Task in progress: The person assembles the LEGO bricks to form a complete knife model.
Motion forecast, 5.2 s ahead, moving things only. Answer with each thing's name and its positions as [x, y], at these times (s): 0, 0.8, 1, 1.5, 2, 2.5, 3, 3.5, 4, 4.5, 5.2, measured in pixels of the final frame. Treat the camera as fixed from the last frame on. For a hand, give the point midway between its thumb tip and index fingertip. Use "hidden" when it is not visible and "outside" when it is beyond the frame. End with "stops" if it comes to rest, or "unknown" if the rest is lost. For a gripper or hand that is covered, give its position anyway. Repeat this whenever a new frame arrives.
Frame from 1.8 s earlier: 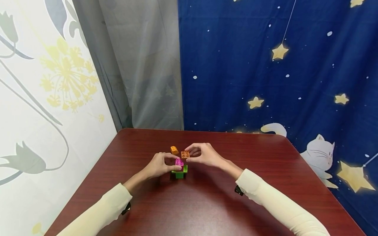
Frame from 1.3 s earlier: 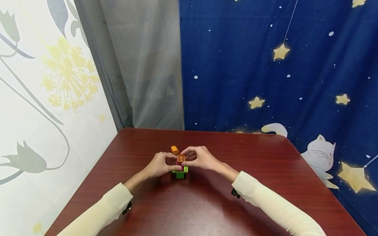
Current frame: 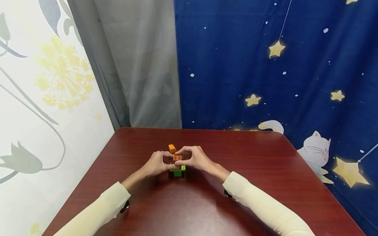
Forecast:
orange curved LEGO brick: [172, 148] [172, 148] [172, 148] [172, 148] [172, 148] [172, 148] [172, 148] [172, 148] [172, 147] [181, 145] [188, 147]
right hand: [172, 160] [173, 158] [173, 158] [172, 158] [175, 155] [176, 148] [175, 146] [172, 146] [171, 146] [179, 145] [185, 147]

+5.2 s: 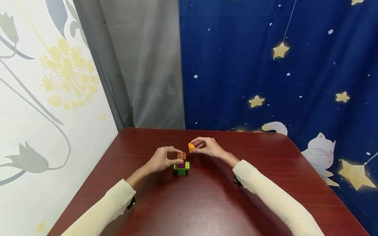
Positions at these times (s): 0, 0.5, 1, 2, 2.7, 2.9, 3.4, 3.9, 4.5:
orange curved LEGO brick: [191, 147] [190, 145] [188, 146] [183, 151] stops
right hand: [189, 148] [187, 145] [185, 147] [180, 153] stops

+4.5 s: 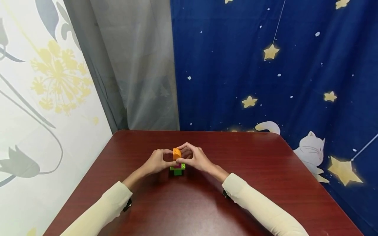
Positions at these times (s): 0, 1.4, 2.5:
orange square LEGO brick: [177, 158] [193, 152] [196, 147]
orange curved LEGO brick: [177, 153] [192, 146] [196, 143]
green and pink LEGO assembly: [178, 169] [193, 165] [197, 159]
left hand: [174, 160] [186, 157] [190, 152]
right hand: [173, 156] [190, 151] [195, 149]

